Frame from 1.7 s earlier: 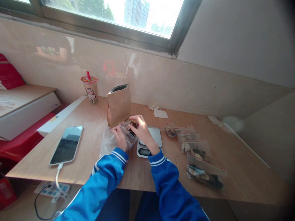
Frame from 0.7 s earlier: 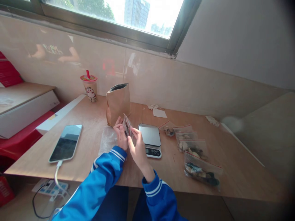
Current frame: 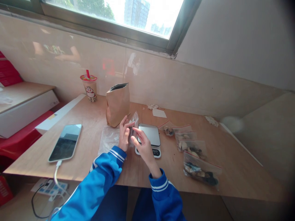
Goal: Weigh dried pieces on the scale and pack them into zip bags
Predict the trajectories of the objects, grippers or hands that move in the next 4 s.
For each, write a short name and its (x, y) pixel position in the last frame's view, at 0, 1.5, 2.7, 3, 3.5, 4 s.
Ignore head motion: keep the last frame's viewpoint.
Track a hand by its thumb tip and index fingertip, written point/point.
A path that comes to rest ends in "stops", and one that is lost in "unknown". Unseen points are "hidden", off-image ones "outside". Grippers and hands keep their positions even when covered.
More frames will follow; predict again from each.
clear zip bag of dried pieces: (134, 126) (137, 125) (149, 141) stops
left hand: (127, 128)/(133, 123) (143, 134)/(141, 131) (136, 129)/(137, 132) (137, 128)/(136, 131) (136, 128)/(136, 130) (137, 128)/(137, 129)
right hand: (133, 137)/(133, 129) (149, 133)/(146, 132) (166, 134)/(160, 136) (165, 135)/(160, 135) (166, 137)/(159, 137) (167, 136)/(160, 137)

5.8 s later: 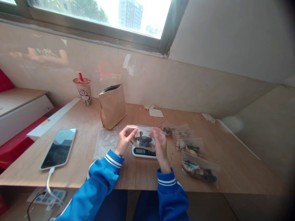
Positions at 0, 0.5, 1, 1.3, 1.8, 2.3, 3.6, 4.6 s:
clear zip bag of dried pieces: (145, 139) (143, 139) (142, 138) (142, 138) (140, 139) (139, 136) (134, 138) (171, 137)
left hand: (136, 130)/(137, 129) (136, 131)/(134, 131) (136, 131)/(136, 129) (137, 132)/(136, 131) (138, 133)/(138, 134) (138, 132)/(138, 131) (125, 125)/(131, 132) unknown
right hand: (154, 131)/(151, 130) (149, 131)/(146, 133) (148, 130)/(145, 133) (144, 132)/(143, 131) (143, 132)/(142, 131) (140, 132)/(140, 133) (148, 129)/(139, 135) (178, 128)/(183, 126)

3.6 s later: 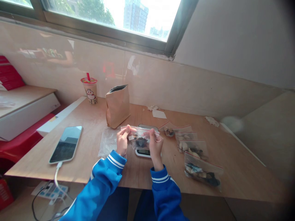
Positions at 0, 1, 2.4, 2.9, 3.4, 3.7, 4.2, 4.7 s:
clear zip bag of dried pieces: (140, 138) (175, 138) (177, 144) stops
brown paper pouch with red label: (118, 106) hidden (132, 130) (131, 131) (131, 131) (131, 127) (129, 117) (129, 117)
handful of dark dried pieces: hidden hidden hidden hidden hidden hidden (160, 130) (150, 135)
right hand: (152, 129)/(144, 135) (181, 129)/(187, 128) unknown

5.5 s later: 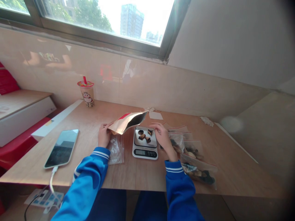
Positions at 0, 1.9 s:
brown paper pouch with red label: (127, 122) (123, 132)
left hand: (110, 130)/(113, 123) (112, 129)/(106, 123)
right hand: (156, 129)/(149, 128) (114, 142)/(110, 133)

